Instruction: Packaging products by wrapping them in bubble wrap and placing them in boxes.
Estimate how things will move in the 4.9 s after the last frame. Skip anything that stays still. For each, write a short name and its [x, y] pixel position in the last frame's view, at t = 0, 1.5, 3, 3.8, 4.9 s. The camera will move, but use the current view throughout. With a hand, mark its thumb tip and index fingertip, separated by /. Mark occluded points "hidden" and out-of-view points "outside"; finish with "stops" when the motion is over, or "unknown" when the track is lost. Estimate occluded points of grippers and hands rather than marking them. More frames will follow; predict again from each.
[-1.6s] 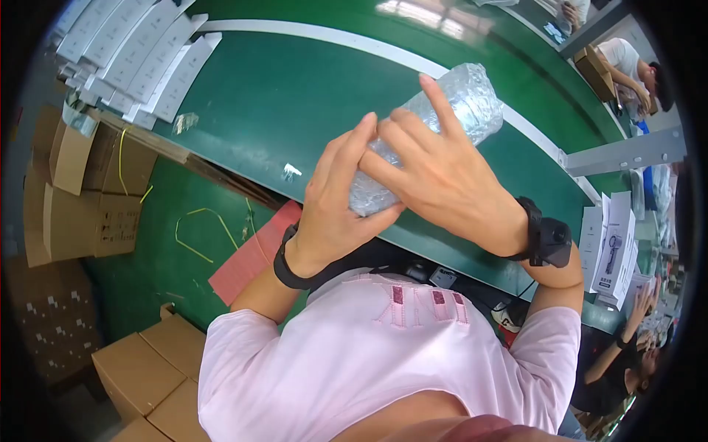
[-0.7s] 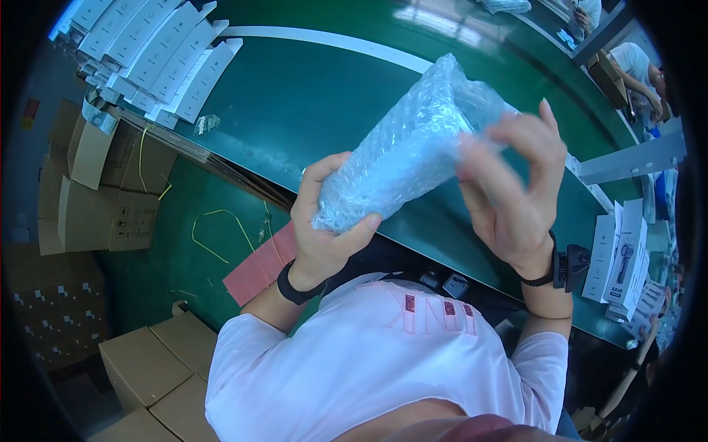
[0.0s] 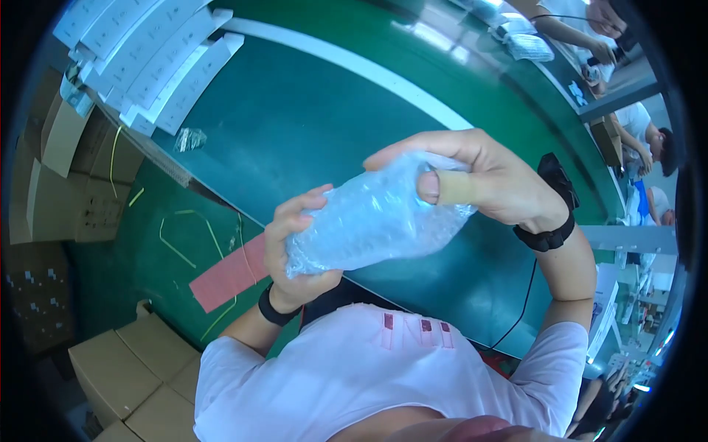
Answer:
bubble-wrapped blue handheld fan: [378, 215] [394, 220] [389, 225] [349, 188] [514, 33]
left hand: [349, 259]/[309, 220] [349, 245]/[327, 205] [340, 237]/[314, 199] [331, 260]/[298, 190] [369, 267]/[351, 223]
right hand: [427, 196]/[381, 161] [445, 170]/[408, 175] [465, 230]/[401, 157] [383, 258]/[337, 121] [518, 26]/[518, 30]

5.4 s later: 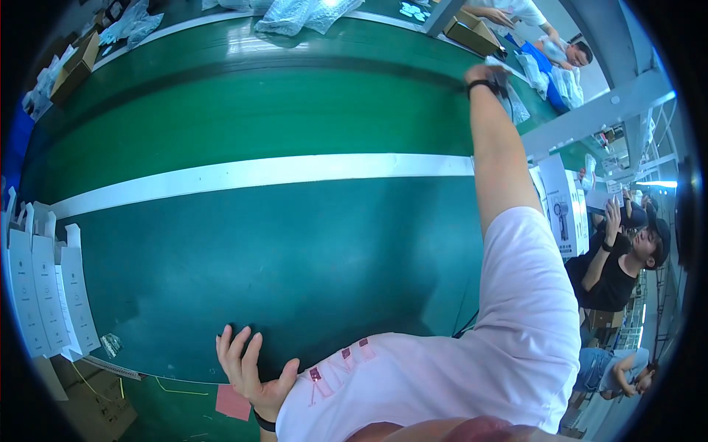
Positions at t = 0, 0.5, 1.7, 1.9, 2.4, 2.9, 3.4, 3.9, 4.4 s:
bubble-wrapped blue handheld fan: [509, 94] [442, 59] [316, 276] [316, 300] [312, 314] [224, 441] outside hidden hidden
bubble-wrapped blue handheld fan: hidden hidden hidden hidden hidden [229, 22] [229, 22] [216, 19] outside
left hand: [297, 358]/[257, 339] [301, 354]/[240, 331] [349, 388]/[300, 373] [329, 421]/[322, 344] [322, 430]/[323, 355] [233, 428]/[184, 366] [239, 353]/[207, 340] [240, 357]/[212, 343] [239, 359]/[212, 345]
right hand: [476, 64]/[493, 65] [434, 68]/[440, 56] [410, 399]/[407, 423] [403, 404]/[399, 437] [400, 409]/outside [289, 98]/[293, 105] outside [238, 23]/outside outside

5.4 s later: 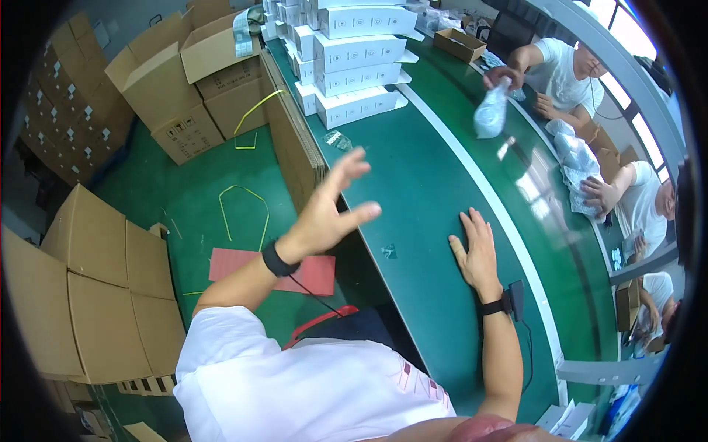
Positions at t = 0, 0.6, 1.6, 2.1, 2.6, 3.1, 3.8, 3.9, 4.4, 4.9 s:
bubble-wrapped blue handheld fan: [492, 109] [492, 109] [492, 109] [492, 109] [492, 109] [492, 109] [492, 109] [492, 109] [474, 166] [530, 213]
white printed product box: hidden hidden outside [454, 149] [486, 284] [458, 303] [451, 294] stops
white printed product box: hidden outside outside [407, 92] [386, 143] [366, 154] [355, 152] stops
small crumpled accessory bag: hidden hidden hidden hidden hidden [440, 190] [443, 184] [453, 186] [439, 174] [425, 160]
left hand: [377, 209]/[359, 151] outside outside [394, 84]/[393, 58] [366, 71]/[373, 79] [328, 116]/[336, 112] [430, 195]/[437, 194] [434, 186]/[437, 186] [449, 178]/[464, 142] [524, 222]/[532, 188]
right hand: [453, 238]/[466, 212] [461, 239]/[471, 221] outside [468, 174]/[496, 151] [528, 284]/[500, 271] [486, 316]/[484, 295] [495, 256]/[524, 216] [504, 205]/[514, 163] [494, 177]/[497, 162] [548, 179]/[543, 173]

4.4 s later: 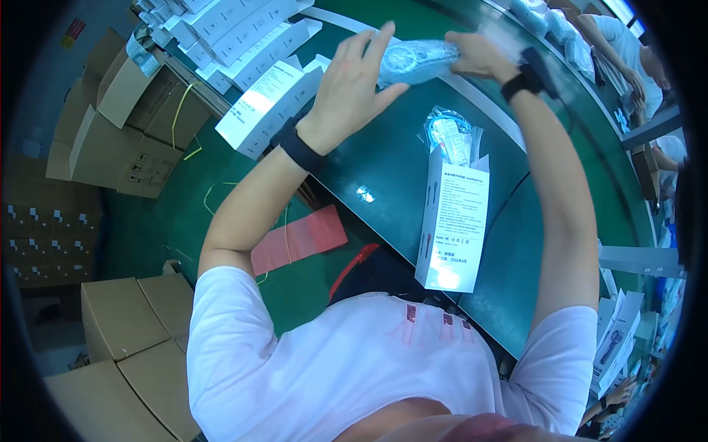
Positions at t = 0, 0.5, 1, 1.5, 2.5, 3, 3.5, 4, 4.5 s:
bubble-wrapped blue handheld fan: [418, 61] [503, 90] [523, 231] [473, 252] [473, 212] [534, 147] [507, 115] [494, 215] [423, 175]
white printed product box: [454, 221] [454, 221] [454, 221] [454, 221] [454, 221] [454, 221] [447, 235] [458, 247] [414, 202]
blue cable in clear bag: [450, 133] [450, 133] [450, 133] [450, 133] [450, 133] [450, 133] [460, 152] [466, 163] [469, 170]
small crumpled accessory bag: [385, 86] [361, 80] stops
left hand: [397, 85]/[395, 38] [509, 111]/[504, 63] [460, 277]/[502, 170] [439, 281]/[468, 201] [432, 224]/[437, 164] [453, 126]/[439, 100] [443, 151]/[422, 164] [451, 180]/[432, 199] [363, 158]/[371, 116]
right hand: [454, 63]/[451, 45] [520, 47]/[510, 41] [568, 319]/[639, 235] [468, 306]/[467, 287] [430, 308]/[437, 306] [589, 83]/[572, 56] [579, 47]/[561, 28] [501, 220]/[500, 164] [457, 146]/[466, 115]

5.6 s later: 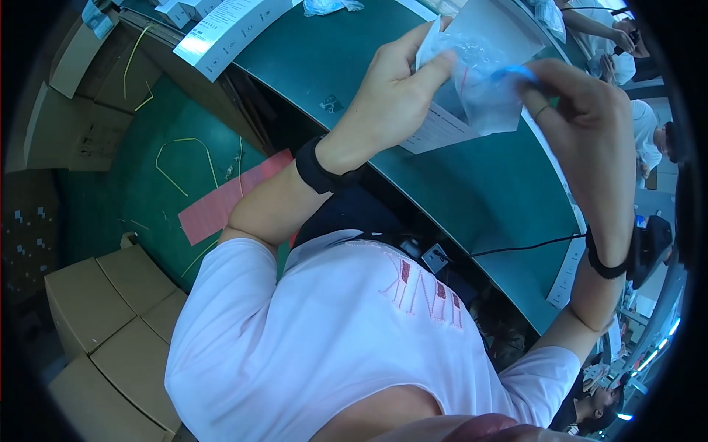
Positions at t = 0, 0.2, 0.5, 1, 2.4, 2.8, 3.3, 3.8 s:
white printed product box: [459, 99] [460, 117] [468, 105] [469, 89] [446, 95] [445, 96] [459, 91] [612, 306]
blue cable in clear bag: [492, 91] [462, 112] [470, 101] [479, 87] hidden hidden hidden hidden
left hand: [453, 56]/[461, 45] [464, 40]/[472, 45] [456, 68]/[441, 20] [453, 113]/[454, 52] [430, 120]/[454, 51] [428, 122]/[451, 56] [414, 114]/[428, 79] [415, 120]/[434, 97]
right hand: [529, 86]/[528, 66] [485, 96]/[482, 80] [519, 74]/[491, 58] [531, 68]/[513, 19] [474, 123]/[457, 85] [452, 130]/[447, 82] [440, 135]/[472, 68] [605, 321]/[636, 327]

